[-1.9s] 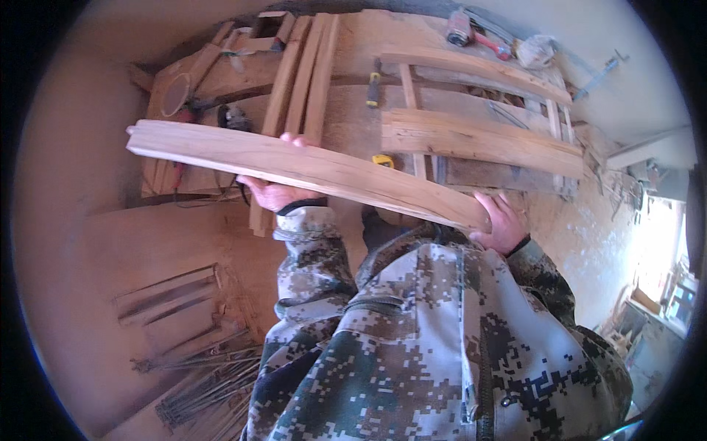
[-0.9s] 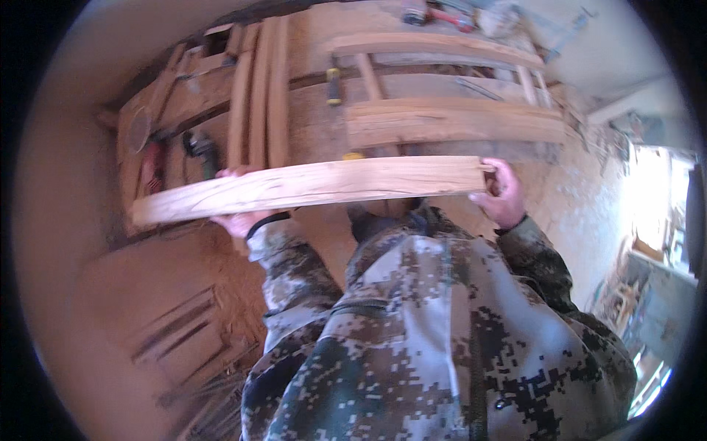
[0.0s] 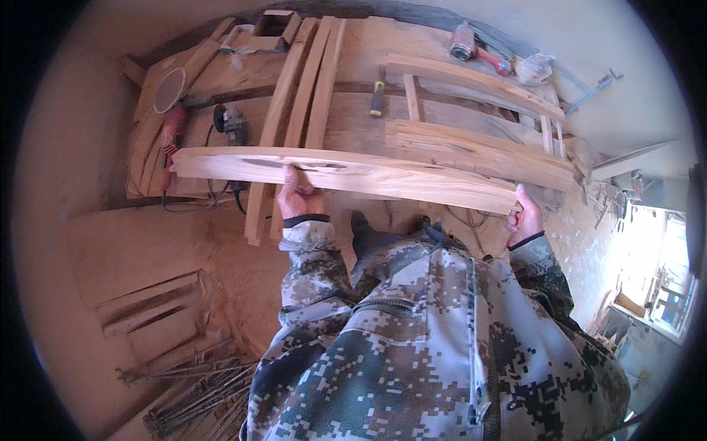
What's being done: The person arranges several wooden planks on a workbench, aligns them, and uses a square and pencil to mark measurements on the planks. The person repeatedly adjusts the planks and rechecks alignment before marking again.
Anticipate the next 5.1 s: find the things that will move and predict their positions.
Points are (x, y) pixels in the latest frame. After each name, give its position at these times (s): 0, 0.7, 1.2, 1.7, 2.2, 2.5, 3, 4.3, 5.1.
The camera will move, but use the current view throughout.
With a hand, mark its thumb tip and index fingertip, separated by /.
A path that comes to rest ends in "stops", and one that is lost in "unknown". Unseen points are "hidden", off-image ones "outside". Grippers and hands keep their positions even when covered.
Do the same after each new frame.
curved wooden plank: (348, 173) (386, 165) (483, 135) (487, 110) (477, 107) (475, 113) (470, 117) (365, 100) (365, 100)
curved wooden plank: (319, 110) (319, 110) (319, 110) (319, 110) (319, 110) (319, 110) (319, 110) (331, 75) (400, 41)
left hand: (283, 168)/(292, 161) (337, 165)/(330, 146) (410, 96)/(420, 97) (441, 90)/(444, 93) (438, 100)/(429, 105) (425, 118)/(413, 118) (408, 178)/(391, 176) (303, 201)/(283, 191) (423, 202)/(423, 193)
right hand: (523, 185)/(514, 195) (529, 198)/(523, 203) (577, 168)/(574, 169) (577, 144)/(574, 139) (551, 127)/(556, 109) (518, 123)/(517, 103) (528, 128)/(524, 111) (399, 112)/(390, 106) (401, 65)/(383, 71)

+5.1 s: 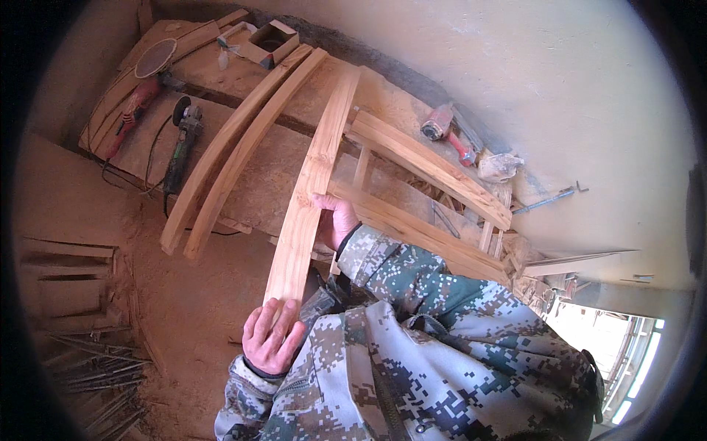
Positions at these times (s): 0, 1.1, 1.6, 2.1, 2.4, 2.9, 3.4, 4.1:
curved wooden plank: (313, 182) (304, 184) (287, 173) (234, 205) (268, 217) (274, 249) stops
curved wooden plank: (245, 149) (245, 149) (245, 149) (245, 149) (245, 149) (245, 149) (80, 229) (140, 259)
left hand: (298, 330)/(296, 326) (261, 370)/(258, 359) (232, 331)/(229, 320) (179, 325)/(176, 311) (179, 330)/(176, 318) (107, 301)/(92, 287) (104, 327)/(100, 314) (135, 349)/(150, 332)
right hand: (317, 193)/(302, 191) (322, 219)/(300, 206) (332, 220)/(317, 207) (332, 251)/(315, 222) (358, 246)/(348, 224) (360, 255)/(352, 235) (234, 329)/(226, 313) (129, 301)/(139, 291)

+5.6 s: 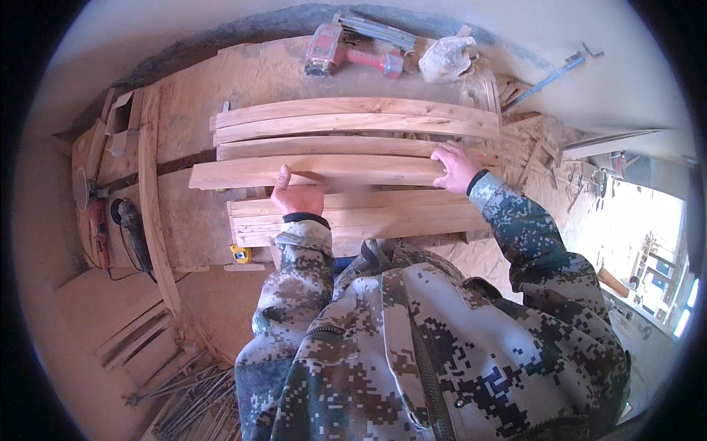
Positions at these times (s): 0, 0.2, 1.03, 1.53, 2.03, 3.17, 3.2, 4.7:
curved wooden plank: (342, 170) (345, 168) (420, 87) stops
curved wooden plank: (149, 204) (149, 204) (149, 204) (201, 114) (229, 174) (367, 186) (367, 185) (377, 207)
left hand: (282, 167)/(298, 160) (331, 172)/(301, 159) (202, 182)/(179, 186) (207, 219)/(200, 215) (266, 256)/(275, 240) (321, 181)/(353, 151) (320, 186)/(354, 152) (287, 222)/(303, 178)
right hand: (436, 181)/(437, 160) (446, 177)/(442, 157) (496, 150)/(493, 143) (410, 198)/(405, 192) (318, 250)/(318, 235) (476, 274)/(478, 239) (477, 275)/(477, 240) (501, 227)/(510, 204)

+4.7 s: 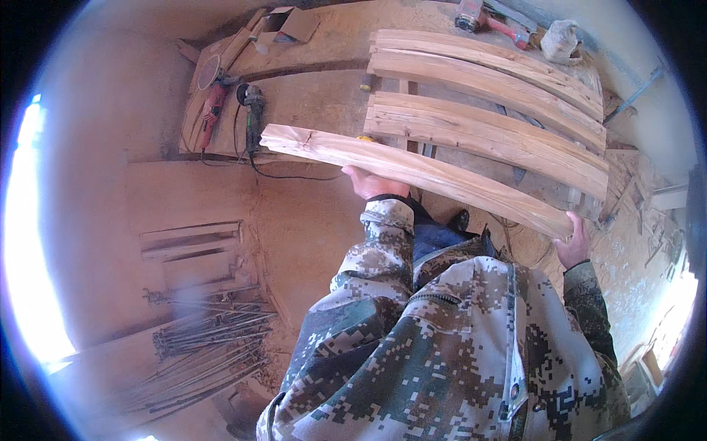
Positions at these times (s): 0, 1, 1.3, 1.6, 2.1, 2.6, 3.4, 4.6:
curved wooden plank: (425, 173) (506, 152) (510, 143) (516, 136) (516, 146) (513, 150) (511, 155) (511, 159)
left hand: (342, 168)/(365, 137) (330, 107)/(347, 104) (338, 93)/(354, 93) (348, 94)/(355, 95) (349, 102)/(352, 107) (355, 103)/(360, 110) (362, 107)/(366, 118) (373, 122)/(364, 116)
right hand: (559, 239)/(569, 212) (598, 210)/(609, 192) (614, 195)/(618, 182) (620, 182)/(620, 179) (621, 185)/(619, 181) (612, 195)/(609, 194) (615, 192)/(609, 189) (604, 214)/(605, 200)

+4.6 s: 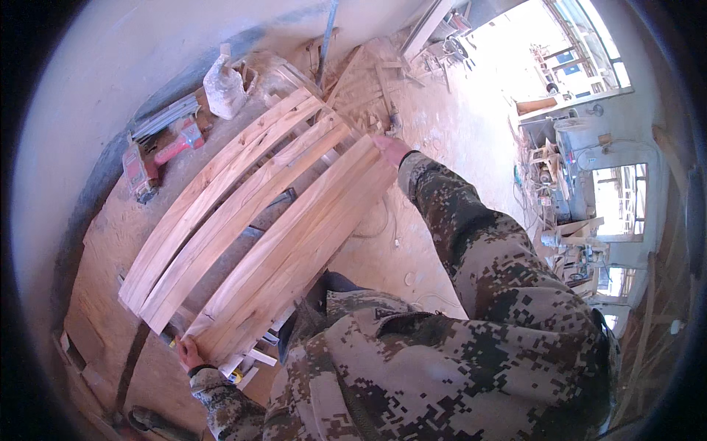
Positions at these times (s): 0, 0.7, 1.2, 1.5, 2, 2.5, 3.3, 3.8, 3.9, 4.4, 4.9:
curved wooden plank: (271, 237) (272, 231) (268, 237) (273, 233) (275, 235) (275, 234) (273, 243) (261, 246) (257, 247) (275, 237) (283, 226)
left hand: (186, 337)/(177, 335) (179, 356)/(172, 354) (183, 366)/(173, 363) (187, 372)/(175, 369) (187, 375)/(173, 367) (189, 373)/(179, 373) (187, 364)/(178, 365) (184, 361)/(182, 353) (190, 357)/(180, 353) (184, 339)/(177, 345) (175, 332)/(169, 352)
right hand: (378, 151)/(366, 141) (368, 156)/(361, 133) (368, 156)/(359, 139) (373, 155)/(365, 138) (367, 151)/(361, 141) (369, 152)/(365, 136) (369, 148)/(362, 135) (378, 135)/(372, 123) (379, 134)/(373, 122) (372, 141)/(369, 134) (366, 148)/(364, 137)

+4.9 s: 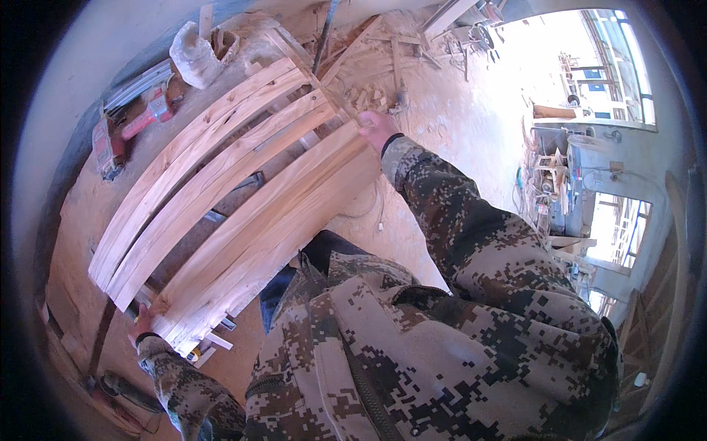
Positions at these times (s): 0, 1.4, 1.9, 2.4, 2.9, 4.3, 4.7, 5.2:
curved wooden plank: (252, 212) (220, 232) (220, 232) (220, 232) (220, 232) (265, 192) (264, 187) (254, 185)
metal try square: hidden hidden (223, 320) (261, 331) (307, 355) (259, 233) (248, 241) (235, 247)
left hand: (144, 304)/(138, 322) (202, 352)/(200, 354) (245, 308)/(225, 294) (271, 329)/(267, 325) (294, 340)/(287, 336) (232, 282)/(196, 238) (224, 285)/(188, 234) (208, 276)/(181, 238)
right hand: (359, 131)/(359, 117) (357, 187)/(349, 183) (355, 304)/(341, 296) (376, 306)/(367, 299) (337, 301)/(329, 298) (358, 144)/(354, 129) (360, 149)/(355, 122) (363, 151)/(363, 124)

